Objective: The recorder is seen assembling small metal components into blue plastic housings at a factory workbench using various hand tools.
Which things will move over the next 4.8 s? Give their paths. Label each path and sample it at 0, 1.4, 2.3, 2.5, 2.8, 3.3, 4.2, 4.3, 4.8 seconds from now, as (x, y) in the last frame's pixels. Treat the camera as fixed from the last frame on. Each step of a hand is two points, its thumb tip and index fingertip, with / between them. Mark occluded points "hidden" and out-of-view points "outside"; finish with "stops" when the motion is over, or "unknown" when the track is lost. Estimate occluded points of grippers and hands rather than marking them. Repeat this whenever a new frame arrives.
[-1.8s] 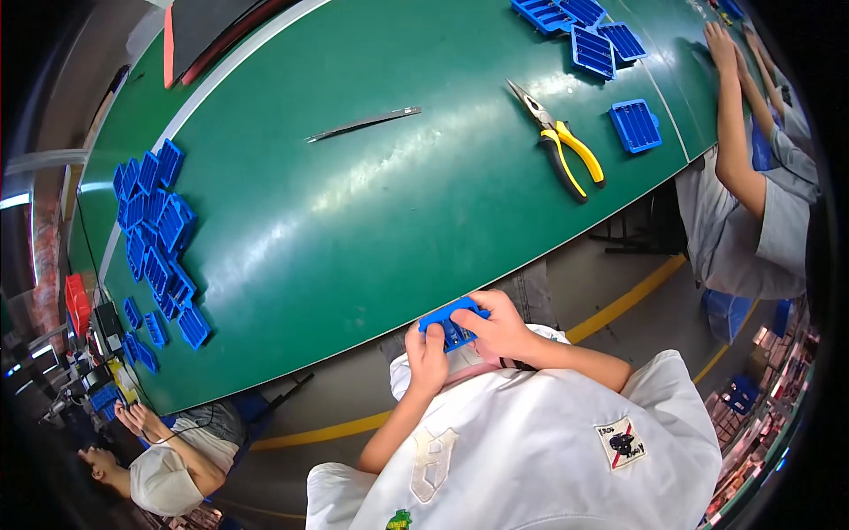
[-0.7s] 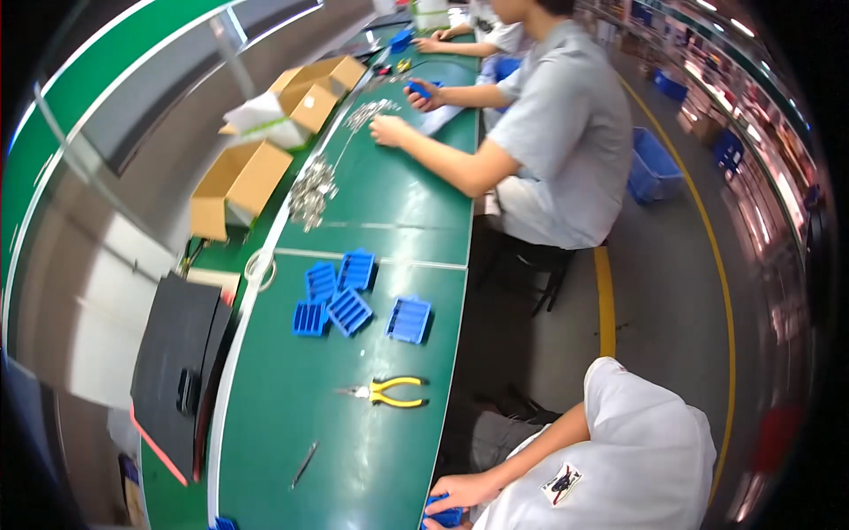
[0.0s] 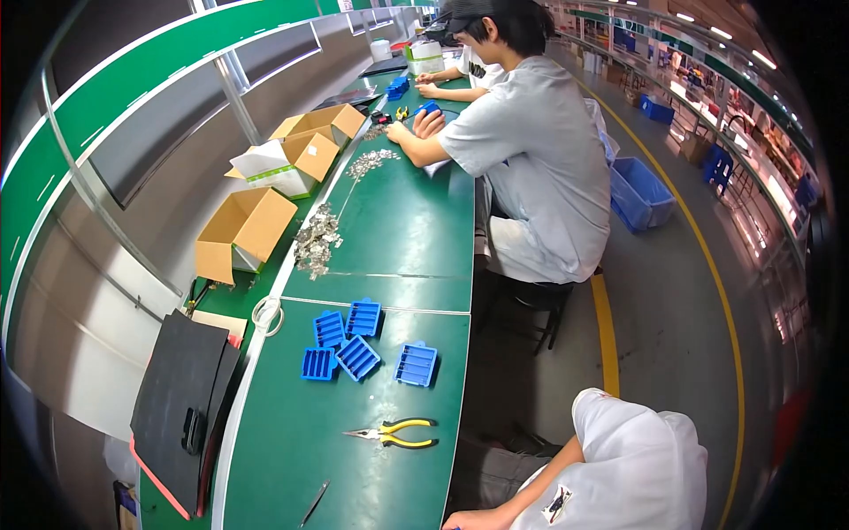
blue plastic battery housing: hidden (441, 529) outside outside outside outside hidden hidden hidden
metal tweezers: (314, 503) (314, 503) (314, 503) (314, 503) (314, 503) (314, 503) (316, 487) (305, 490) (294, 500)
right hand: outside outside outside outside outside outside (324, 486)/(317, 478) (311, 483)/(309, 478) (392, 449)/(386, 423)

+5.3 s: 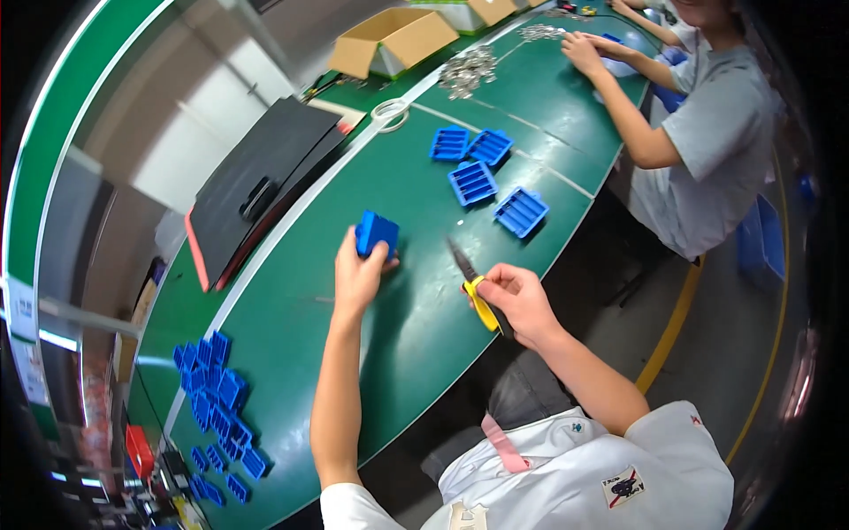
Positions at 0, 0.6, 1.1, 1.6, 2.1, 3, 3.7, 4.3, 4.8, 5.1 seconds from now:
blue plastic battery housing: (377, 235) (300, 367) (309, 377) (311, 380) (312, 382) (317, 377) stops
yellow and black needle-nose pliers: (474, 288) (379, 398) (386, 360) (391, 362) (387, 360) (394, 361) (385, 363) (390, 364) (390, 368) (385, 377)
left hand: (386, 243)/(383, 235) (321, 366)/(307, 345) (334, 376)/(322, 357) (336, 380)/(326, 361) (336, 381)/(328, 366) (341, 378)/(333, 361) stops
right hand: (477, 283)/(477, 292) (382, 404)/(382, 406) (394, 376)/(406, 361) (397, 378)/(411, 359) (392, 378)/(403, 359) (396, 382)/(415, 359) (385, 386)/(406, 365) (384, 391)/(409, 372) (385, 393)/(405, 376) (383, 402)/(400, 381)

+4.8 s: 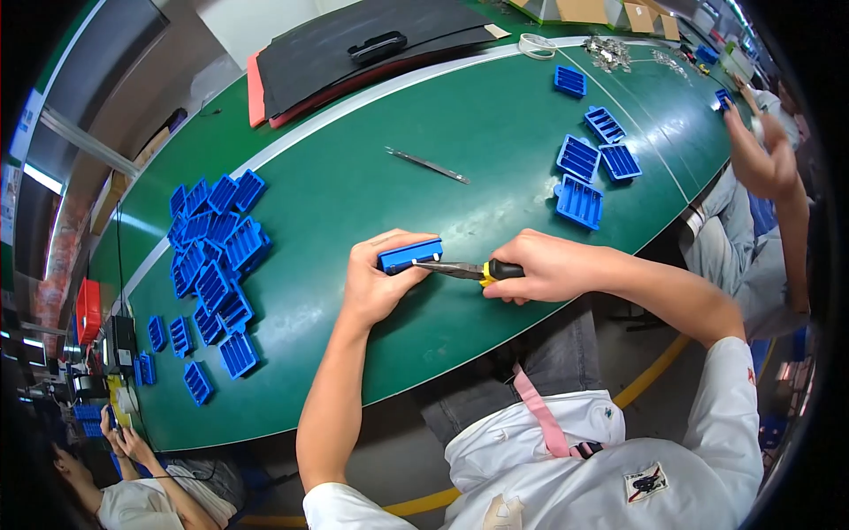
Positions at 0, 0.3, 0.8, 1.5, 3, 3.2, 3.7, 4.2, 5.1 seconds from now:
blue plastic battery housing: (410, 256) (407, 251) (410, 251) (415, 258) (363, 248) (379, 245) (441, 307) (494, 359) (507, 345)
yellow and black needle-nose pliers: (486, 272) (473, 281) (468, 272) (470, 269) (454, 244) (431, 224) (493, 231) (473, 230) (473, 230)
left hand: (427, 272)/(433, 243) (434, 263)/(429, 237) (436, 264)/(431, 238) (430, 275)/(437, 243) (383, 250)/(362, 237) (387, 252)/(373, 227) (424, 302)/(395, 248) (475, 385)/(465, 368) (494, 362)/(475, 337)
right hand: (491, 294)/(509, 284) (482, 306)/(503, 287) (474, 296)/(496, 278) (476, 292)/(497, 275) (475, 261)/(464, 267) (458, 250)/(471, 235) (467, 292)/(468, 259) (498, 382)/(488, 359) (510, 348)/(502, 338)

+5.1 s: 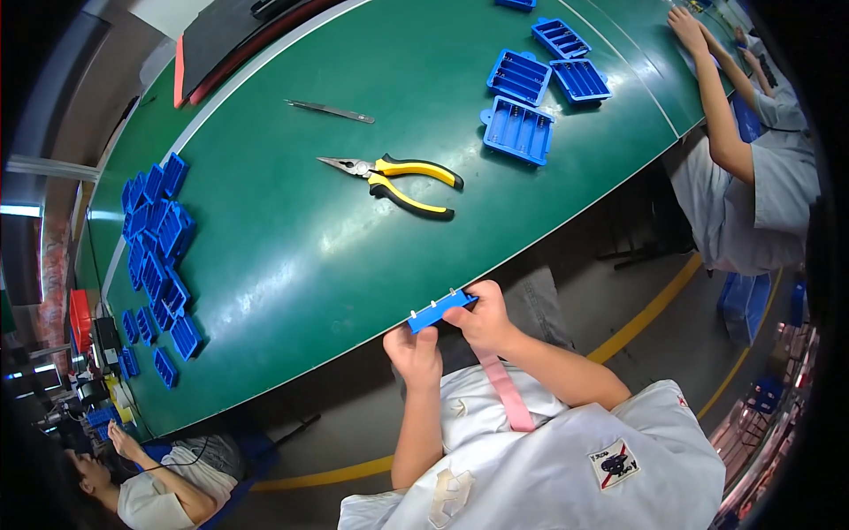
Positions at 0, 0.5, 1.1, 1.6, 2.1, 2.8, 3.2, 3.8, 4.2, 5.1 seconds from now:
blue plastic battery housing: (442, 310) (440, 310) (430, 332) (422, 324) (429, 332) (425, 352) (425, 321) (419, 319) (425, 324) (430, 335)
left hand: (424, 331)/(410, 299) (428, 317)/(415, 295) (400, 356)/(422, 313) (406, 343)/(422, 324) (395, 338)/(426, 345) (438, 360)/(419, 344) (438, 323)/(418, 301) (418, 343)/(405, 309) (412, 347)/(411, 315) (382, 344)/(409, 340)
right hand: (440, 316)/(438, 300) (436, 324)/(436, 309) (433, 326)/(426, 324) (431, 332)/(431, 328) (435, 322)/(430, 334) (483, 352)/(463, 294) (424, 330)/(422, 309) (429, 346)/(423, 308) (427, 345)/(422, 321) (419, 330)/(410, 340)

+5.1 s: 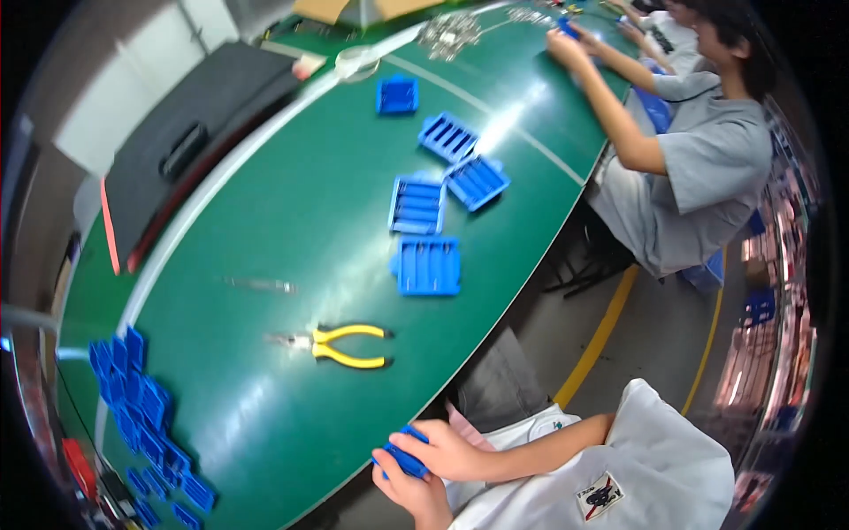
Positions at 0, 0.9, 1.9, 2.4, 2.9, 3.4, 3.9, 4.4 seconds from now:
blue plastic battery housing: (403, 454) (157, 479) (125, 483) stops
blue plastic battery housing: (428, 265) (428, 265) (317, 273) (242, 376) (244, 381) (251, 379) (258, 354) (274, 355)
yellow and black needle-nose pliers: (322, 344) (322, 338) (505, 367) (424, 412) (425, 389) (431, 389) (426, 398) (412, 390)
left hand: (368, 458)/(390, 448) (155, 497)/(141, 503) (327, 263)/(308, 256) (308, 367)/(274, 313) (306, 372)/(280, 338) (307, 379)/(291, 346) (308, 355)/(293, 311) (322, 364)/(305, 319)
right hand: (395, 442)/(390, 449) (348, 351)/(348, 329) (517, 371)/(498, 384) (465, 403)/(453, 388) (468, 381)/(447, 348) (476, 376)/(463, 354) (474, 386)/(469, 360) (469, 372)/(461, 353)

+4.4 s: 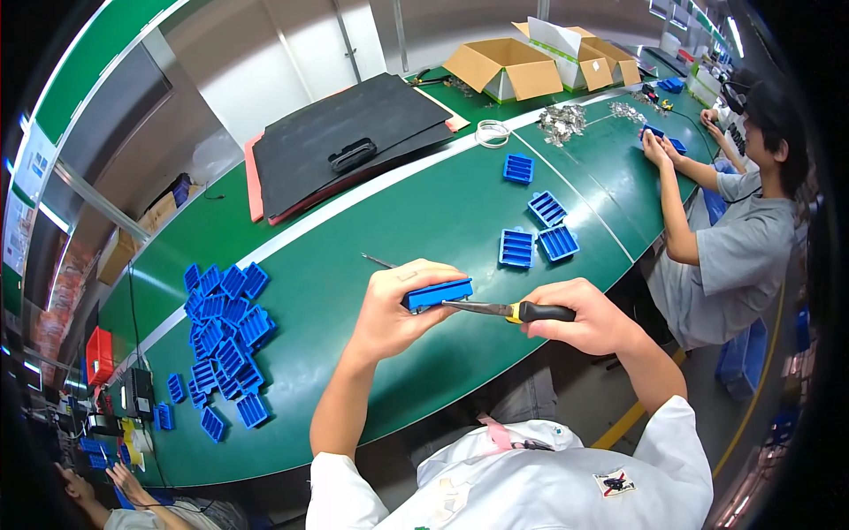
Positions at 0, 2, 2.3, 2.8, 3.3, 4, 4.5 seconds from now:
blue plastic battery housing: (438, 294) (449, 310) (446, 305) (439, 294) (418, 284) (457, 301) (461, 305)
yellow and black needle-nose pliers: (515, 313) (493, 332) (494, 329) (500, 353) (501, 342) (524, 336) (508, 334)
left hand: (457, 310)/(461, 280) (469, 324)/(473, 295) (468, 321)/(476, 298) (427, 305)/(448, 286) (430, 291)/(422, 277) (474, 312)/(482, 286) (476, 317)/(489, 288)
right hand: (534, 332)/(531, 324) (512, 352)/(508, 338) (514, 354)/(502, 338) (509, 371)/(491, 372) (508, 362)/(498, 357) (536, 352)/(533, 344) (521, 355)/(518, 344)

